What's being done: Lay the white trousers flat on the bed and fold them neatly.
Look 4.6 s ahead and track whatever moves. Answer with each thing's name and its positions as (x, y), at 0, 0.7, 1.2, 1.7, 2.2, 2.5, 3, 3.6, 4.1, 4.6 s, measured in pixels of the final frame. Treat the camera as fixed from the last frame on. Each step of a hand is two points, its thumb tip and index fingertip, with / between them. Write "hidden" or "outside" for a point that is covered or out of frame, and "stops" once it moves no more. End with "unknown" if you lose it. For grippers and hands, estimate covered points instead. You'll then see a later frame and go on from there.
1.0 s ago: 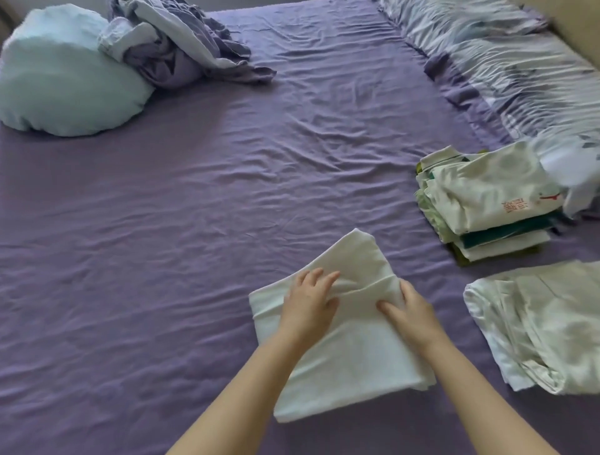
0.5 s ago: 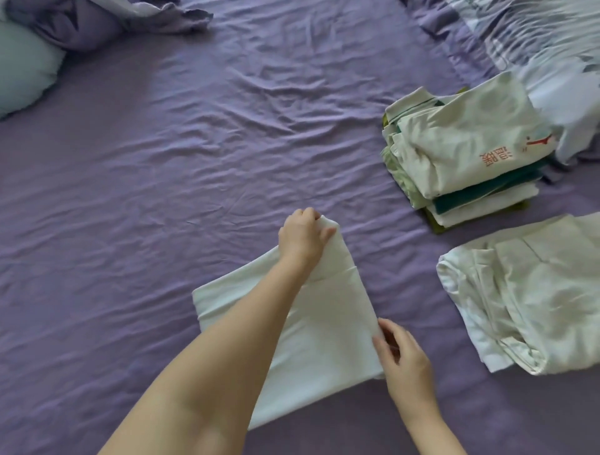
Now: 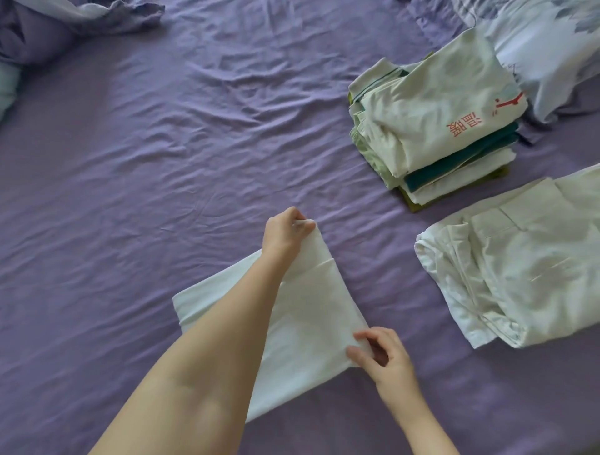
folded white trousers: (291, 324) (276, 322) (286, 306) (274, 305) (276, 325) (280, 334) (276, 329) (353, 374) (352, 366) (352, 366)
left hand: (310, 220)/(304, 224) (243, 261)/(230, 245) (228, 375)/(208, 340) (246, 429)/(244, 421) (211, 401)/(211, 402) (226, 436)/(216, 438) (227, 369)/(217, 357) (304, 417)/(275, 397) (509, 283)/(435, 278) (511, 260)/(470, 262)
right hand: (346, 351)/(350, 337) (328, 348)/(322, 332) (192, 316)/(188, 295) (183, 291)/(193, 284) (201, 348)/(198, 318) (205, 344)/(203, 309) (336, 326)/(355, 301) (449, 357)/(449, 361) (570, 274)/outside (582, 267)/outside

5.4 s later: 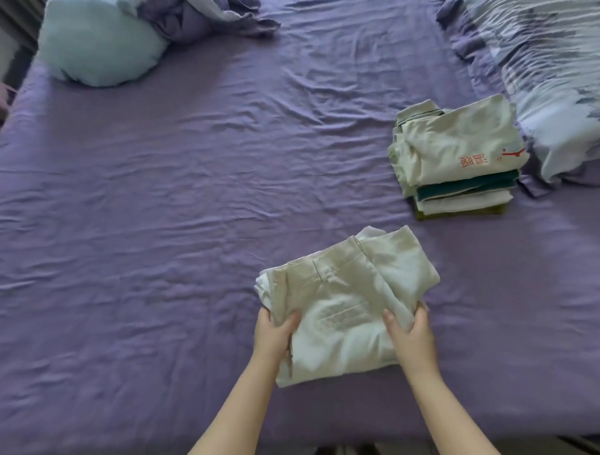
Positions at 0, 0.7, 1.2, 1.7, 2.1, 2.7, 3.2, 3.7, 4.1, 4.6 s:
folded white trousers: (352, 267) (370, 232) (595, 196) outside outside outside outside outside hidden hidden
stack of folded cream trousers: (345, 302) (344, 303) (552, 273) outside outside outside stops
stack of folded shirts: (457, 153) (457, 153) (457, 153) (457, 153) (457, 153) (457, 153) (455, 152) (480, 181) (508, 276) (510, 287)
left hand: (300, 312)/(283, 305) (299, 307)/(290, 306) (512, 272)/(483, 261) outside outside/(580, 267) (414, 175)/(391, 190) (439, 146)/(421, 164) (457, 179)/(444, 195) (496, 277)/(473, 281) (472, 314)/(451, 321)
right hand: (382, 312)/(403, 299) (385, 304)/(394, 298) outside outside outside (515, 143)/(533, 141) (491, 150)/(480, 159) (526, 177)/(505, 191) (558, 286)/(538, 292) (567, 319)/(591, 324)

